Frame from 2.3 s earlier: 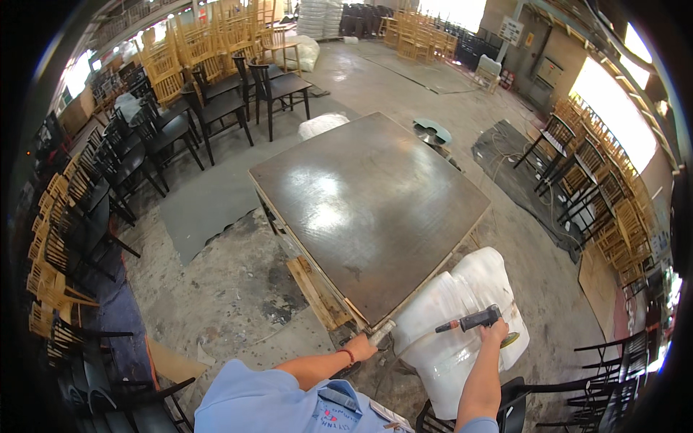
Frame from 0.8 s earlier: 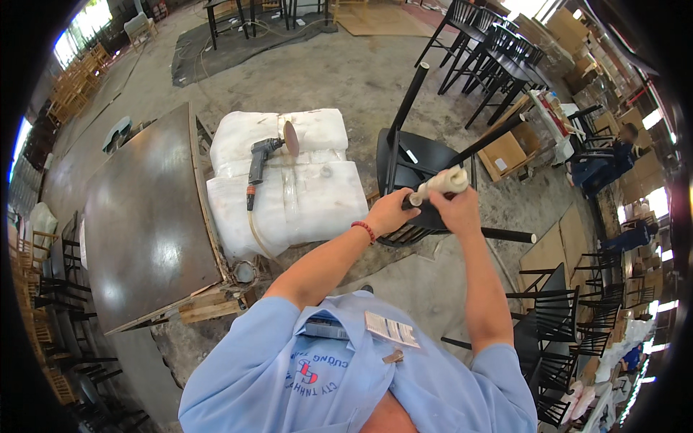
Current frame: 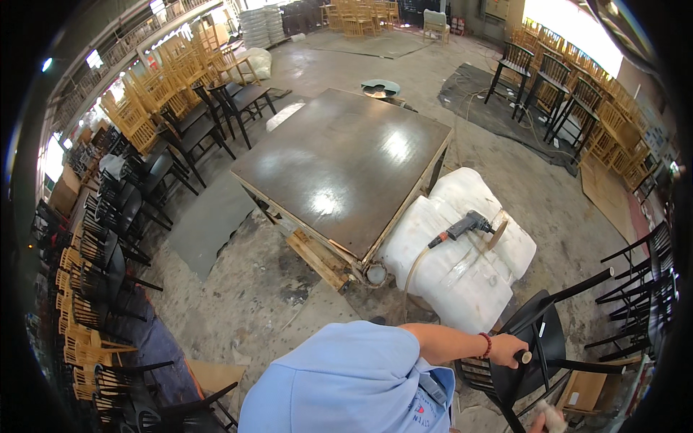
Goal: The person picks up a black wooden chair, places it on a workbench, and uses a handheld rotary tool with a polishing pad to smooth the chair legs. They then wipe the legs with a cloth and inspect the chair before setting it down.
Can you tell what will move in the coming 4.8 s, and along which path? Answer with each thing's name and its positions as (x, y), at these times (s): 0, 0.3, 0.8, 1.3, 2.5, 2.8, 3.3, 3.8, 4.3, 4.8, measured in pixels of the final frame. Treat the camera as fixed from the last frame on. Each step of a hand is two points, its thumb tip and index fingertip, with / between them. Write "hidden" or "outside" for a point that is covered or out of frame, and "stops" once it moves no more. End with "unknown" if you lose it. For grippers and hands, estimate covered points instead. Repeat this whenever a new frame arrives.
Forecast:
small cloth-wrapped applicator bottle: (551, 417) outside outside outside (627, 386) (633, 371) (631, 373) (633, 318) (620, 255) (624, 244)
left hand: (513, 368)/(522, 354) (522, 370)/(524, 359) (515, 354)/(516, 348) (512, 356)/(514, 349) (500, 362)/(507, 352) (495, 360)/(501, 349) unknown
right hand: (534, 406)/(544, 395) outside outside outside (624, 382)/(622, 387) (631, 369)/(632, 373) (628, 369)/(627, 371) (624, 321)/(625, 320) (617, 258)/(619, 254) (618, 253)/(621, 247)

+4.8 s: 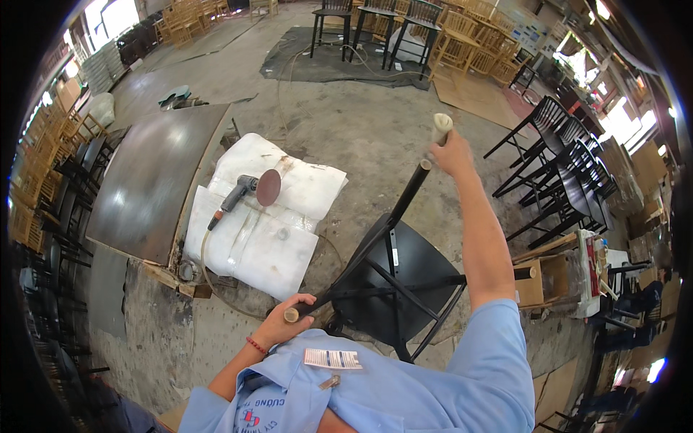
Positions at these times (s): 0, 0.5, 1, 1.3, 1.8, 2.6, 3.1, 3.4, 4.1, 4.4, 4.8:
small cloth-wrapped applicator bottle: (441, 129) (291, 242) (188, 272) (185, 270) (179, 273) hidden hidden hidden hidden hidden hidden
left hand: (312, 320)/(311, 305) (273, 227)/(301, 238) (191, 283)/(188, 281) (188, 281)/(182, 279) (179, 288)/(169, 289) (173, 409)/(181, 412) (117, 374)/(122, 375) (118, 393)/(122, 393) (97, 400)/(101, 400) unknown
right hand: (431, 143)/(441, 133) (294, 237)/(278, 221) (362, 277)/(370, 262) (356, 351)/(359, 344) (346, 343)/(346, 342) (158, 327)/(160, 328) (130, 320)/(133, 321) (98, 298)/(101, 298) (79, 331)/(81, 332) (79, 339)/(81, 340) (73, 348)/(74, 349)

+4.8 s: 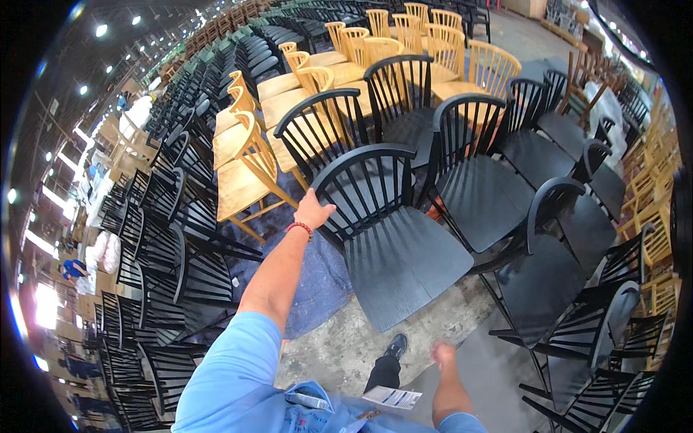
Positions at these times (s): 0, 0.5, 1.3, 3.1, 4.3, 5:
black wooden spindle-back chair: (392, 244) (385, 246) (372, 310) hidden hidden hidden
left hand: (332, 206)/(314, 191) (321, 196)/(313, 193) (258, 280)/(256, 280) unknown
right hand: (435, 343)/(432, 341) (455, 269)/(459, 272) (415, 375)/(419, 371) unknown

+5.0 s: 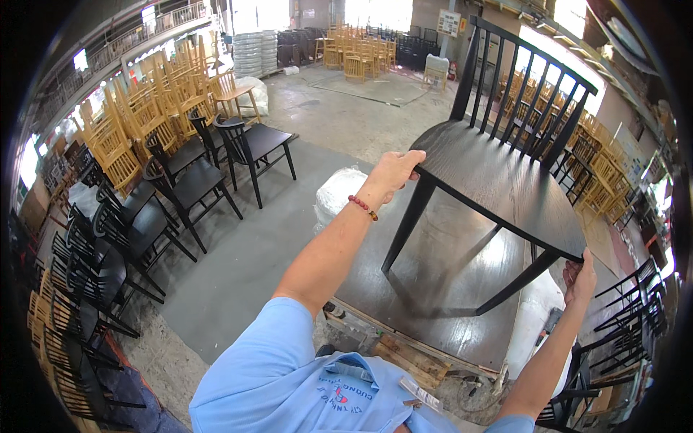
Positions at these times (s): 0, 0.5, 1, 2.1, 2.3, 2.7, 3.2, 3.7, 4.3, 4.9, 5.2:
black wooden spindle-back chair: (498, 179) (504, 196) (502, 201) (502, 236) (494, 232) (493, 194) (496, 176) stops
left hand: (427, 154)/(425, 164) (421, 150)/(412, 170) (422, 151)/(418, 150) (438, 179)/(437, 176) (436, 178)/(437, 175) (447, 143)/(450, 144) (455, 148)/(457, 148) (459, 153)/(460, 153) (460, 159)/(460, 157) (465, 161)/(464, 159) (466, 162)/(464, 160)
right hand: (590, 250)/(580, 257) (589, 250)/(580, 255) (511, 323)/(507, 325) (516, 305)/(521, 304) (510, 289)/(513, 293) (504, 255)/(506, 258) (504, 244)/(506, 246) stops

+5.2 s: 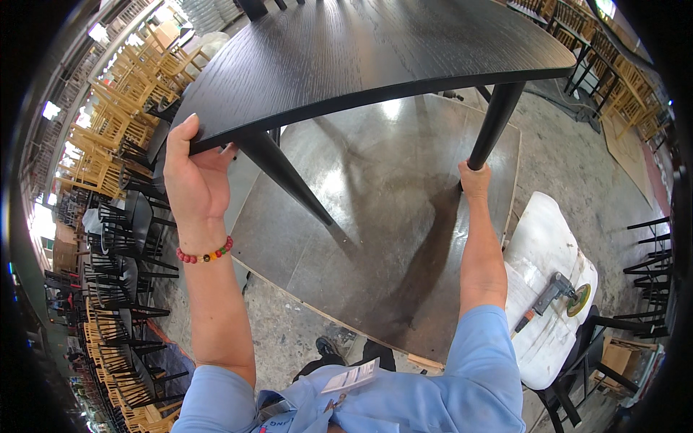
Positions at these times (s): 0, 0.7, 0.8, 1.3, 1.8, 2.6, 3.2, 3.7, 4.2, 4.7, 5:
black wooden spindle-back chair: (374, 65) (373, 67) (369, 66) (370, 102) (337, 156) (275, 159) (345, 98) (336, 52) (325, 40) (316, 67) (343, 117)
left hand: (188, 119)/(203, 107) (190, 120)/(205, 109) (192, 120)/(206, 110) (154, 156)/(168, 143) (162, 131)/(173, 125) (170, 113)/(187, 109) (166, 125)/(181, 119) (165, 143)/(181, 137) (164, 145)/(172, 140) (173, 143)/(187, 139) (185, 147)/(207, 141)
right hand: (464, 161)/(466, 163) (462, 158)/(466, 161) (462, 157)/(466, 160) (445, 220)/(449, 218) (523, 309)/(516, 270) (558, 307)/(524, 296) (403, 369)/(430, 369) (388, 378)/(418, 364) (382, 378)/(412, 363) (389, 375)/(422, 362) (396, 371)/(430, 362)

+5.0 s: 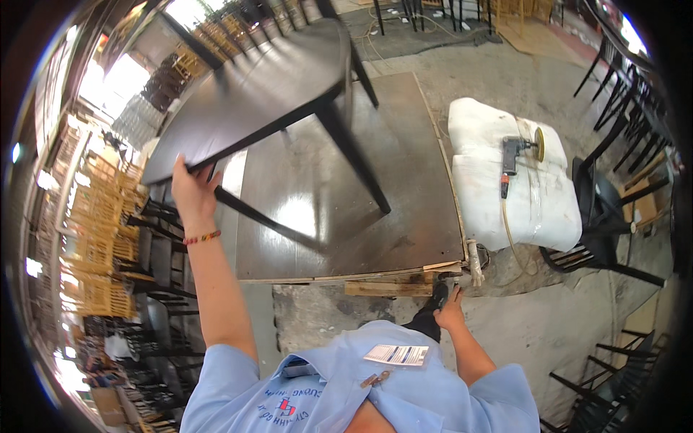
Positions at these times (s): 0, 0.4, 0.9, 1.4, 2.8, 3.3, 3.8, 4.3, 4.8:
black wooden spindle-back chair: (265, 103) (255, 99) (227, 111) (227, 106) (349, 116) (340, 85) (339, 71) (337, 63) (333, 55)
left hand: (181, 154)/(193, 152) (158, 162)/(173, 165) (163, 168)/(178, 172) (160, 168)/(174, 170) (221, 148)/(222, 150) (229, 114)/(230, 116) stops
right hand: (437, 312)/(461, 285) (424, 228)/(424, 229) (380, 54)/(375, 76) (387, 51)/(385, 79) (352, 199)/(358, 204) (336, 194)/(339, 199) (337, 188)/(340, 192) (337, 184)/(341, 190) (342, 180)/(345, 184)

